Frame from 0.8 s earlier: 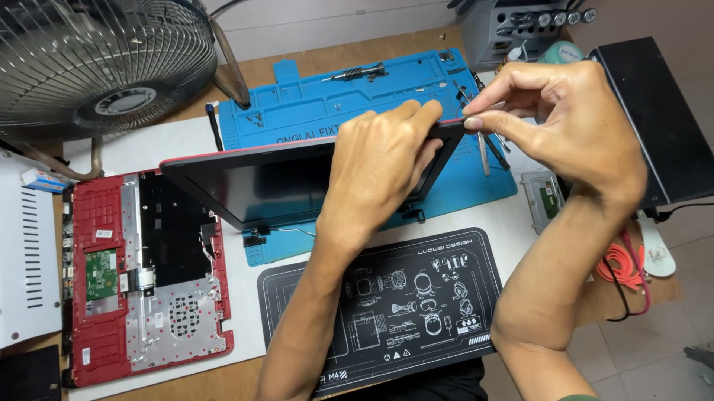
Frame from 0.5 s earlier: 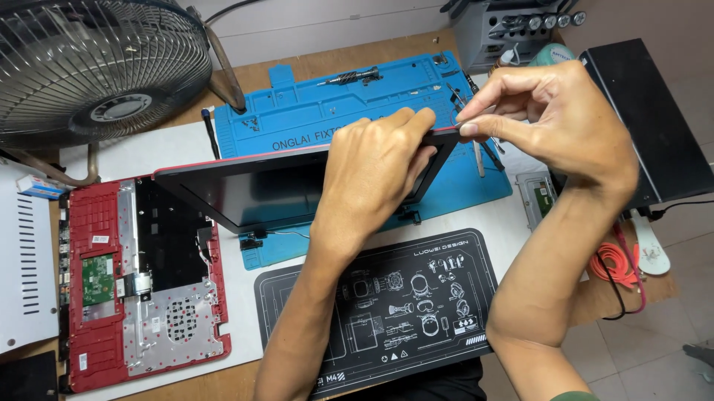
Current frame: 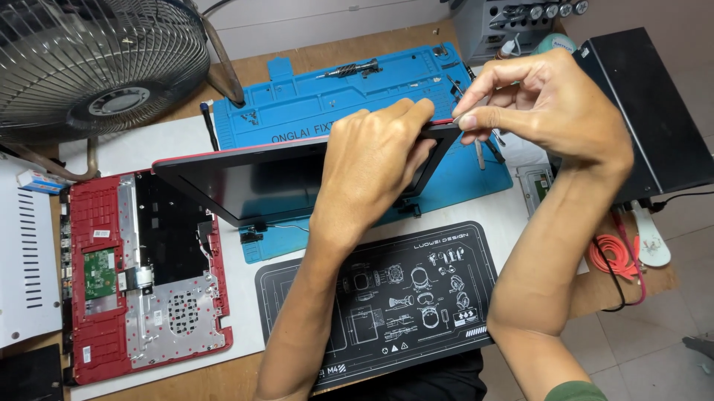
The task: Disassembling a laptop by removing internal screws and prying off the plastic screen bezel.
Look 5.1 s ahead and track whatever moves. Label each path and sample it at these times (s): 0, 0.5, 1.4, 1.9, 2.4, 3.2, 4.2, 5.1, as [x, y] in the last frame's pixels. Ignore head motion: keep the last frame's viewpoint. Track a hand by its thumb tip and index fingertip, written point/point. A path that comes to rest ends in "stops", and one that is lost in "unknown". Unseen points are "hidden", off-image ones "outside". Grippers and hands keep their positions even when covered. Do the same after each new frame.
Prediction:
Acer laptop display with red lid and black bezel: [318, 180] [315, 175] [316, 177] [315, 177] [314, 180] [317, 190] [309, 187] [315, 203]
white plastic prying pick: [463, 116] [468, 105] [438, 94] [415, 100] [370, 112] [333, 134] [341, 130] [334, 161]
left hand: [429, 142]/[414, 130] [380, 145]/[375, 135] [343, 151]/[314, 154] [342, 149]/[318, 152] [347, 155]/[318, 159] [319, 173]/[291, 183] [305, 169]/[266, 183] [290, 194]/[257, 196]
right hand: [455, 126]/[457, 118] [454, 117]/[451, 110] [418, 103]/[429, 103] [392, 109]/[402, 107] [349, 119]/[360, 123] [314, 141]/[324, 142] [329, 132]/[342, 143] [317, 170]/[331, 176]

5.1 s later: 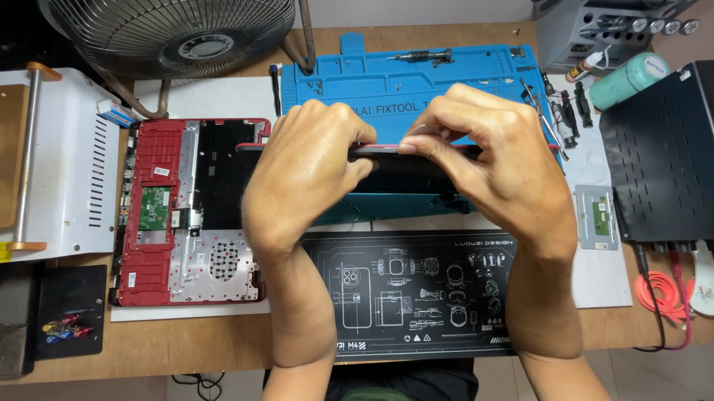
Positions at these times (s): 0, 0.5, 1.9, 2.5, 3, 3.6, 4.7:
Acer laptop display with red lid and black bezel: [386, 174] [388, 170] [383, 166] [387, 163] [404, 150] [570, 88] [393, 212]
white plastic prying pick: [418, 135] [416, 130] [456, 129] [556, 67] [519, 122] stops
left hand: [356, 163]/[331, 157] [356, 157]/[333, 158] [348, 159]/[333, 157] [379, 153]/[352, 153] [383, 141]/[380, 146] [488, 92]/[489, 70] [391, 243]/[368, 237]
right hand: [401, 140]/[412, 149] [403, 133]/[410, 143] [455, 129]/[456, 138] [566, 65]/[558, 63] [542, 88]/[538, 80] [667, 85]/[665, 71] [629, 103]/[634, 86]

